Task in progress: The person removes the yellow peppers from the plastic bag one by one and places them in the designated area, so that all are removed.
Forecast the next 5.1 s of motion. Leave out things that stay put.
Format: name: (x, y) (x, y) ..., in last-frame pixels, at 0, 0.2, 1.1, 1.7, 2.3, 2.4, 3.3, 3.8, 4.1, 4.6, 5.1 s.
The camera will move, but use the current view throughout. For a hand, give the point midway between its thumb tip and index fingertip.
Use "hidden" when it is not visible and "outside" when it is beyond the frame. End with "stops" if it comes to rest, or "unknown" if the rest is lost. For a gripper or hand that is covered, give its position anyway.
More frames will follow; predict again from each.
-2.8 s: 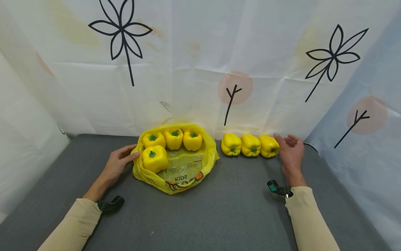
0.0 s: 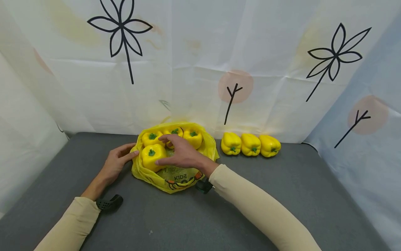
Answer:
yellow bell pepper: (154, 157) (153, 157) (156, 156) (168, 148) (186, 148) (191, 148) (210, 145) (225, 138) (234, 134) (249, 129) (262, 128)
right hand: (156, 152) (154, 152) (155, 153) (169, 147) (188, 146) (193, 147) (213, 143) (229, 136) (240, 132) (255, 128) (269, 126)

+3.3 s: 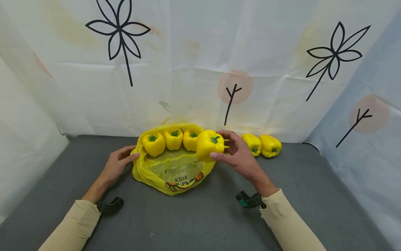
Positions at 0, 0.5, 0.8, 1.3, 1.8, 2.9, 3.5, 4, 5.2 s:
yellow bell pepper: (210, 146) (224, 139) (234, 134) (249, 129) (262, 129) (293, 133) (295, 139) (292, 145) (290, 146)
right hand: (213, 144) (228, 137) (240, 132) (255, 128) (269, 127) (302, 131) (301, 139) (299, 146) (294, 150)

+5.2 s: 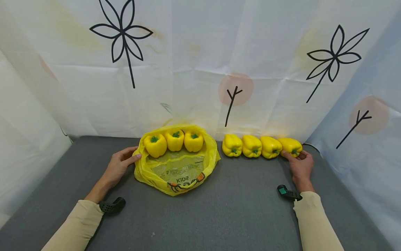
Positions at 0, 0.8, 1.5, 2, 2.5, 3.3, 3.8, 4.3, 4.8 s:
right hand: (294, 151) (292, 153) (292, 153) (292, 153) (292, 153) (298, 141) (285, 134) (265, 134) (239, 139)

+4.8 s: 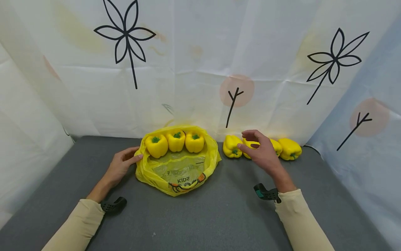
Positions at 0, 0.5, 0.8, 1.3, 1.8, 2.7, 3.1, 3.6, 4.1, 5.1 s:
right hand: (240, 140) (220, 144) (210, 143) (199, 139) (198, 138) (196, 137) (195, 137) (194, 138) (193, 140) (199, 138)

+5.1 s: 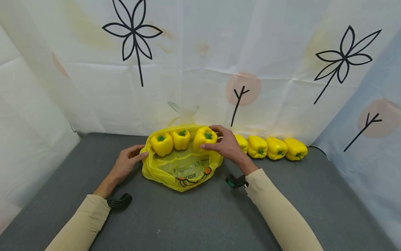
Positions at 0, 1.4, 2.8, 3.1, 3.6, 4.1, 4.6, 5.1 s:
yellow bell pepper: (205, 139) (268, 141) (325, 141) (332, 143) (328, 151) (321, 152) (317, 151) (315, 151)
right hand: (204, 137) (272, 137) (333, 141) (339, 144) (335, 152) (329, 153) (324, 154) (322, 155)

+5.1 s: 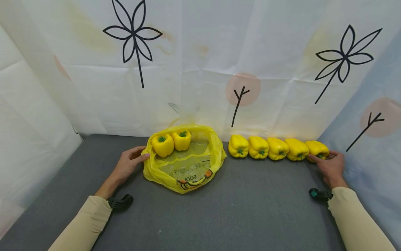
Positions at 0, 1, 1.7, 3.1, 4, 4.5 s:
right hand: (324, 155) (322, 155) (329, 152) (261, 125) (231, 135) (219, 142)

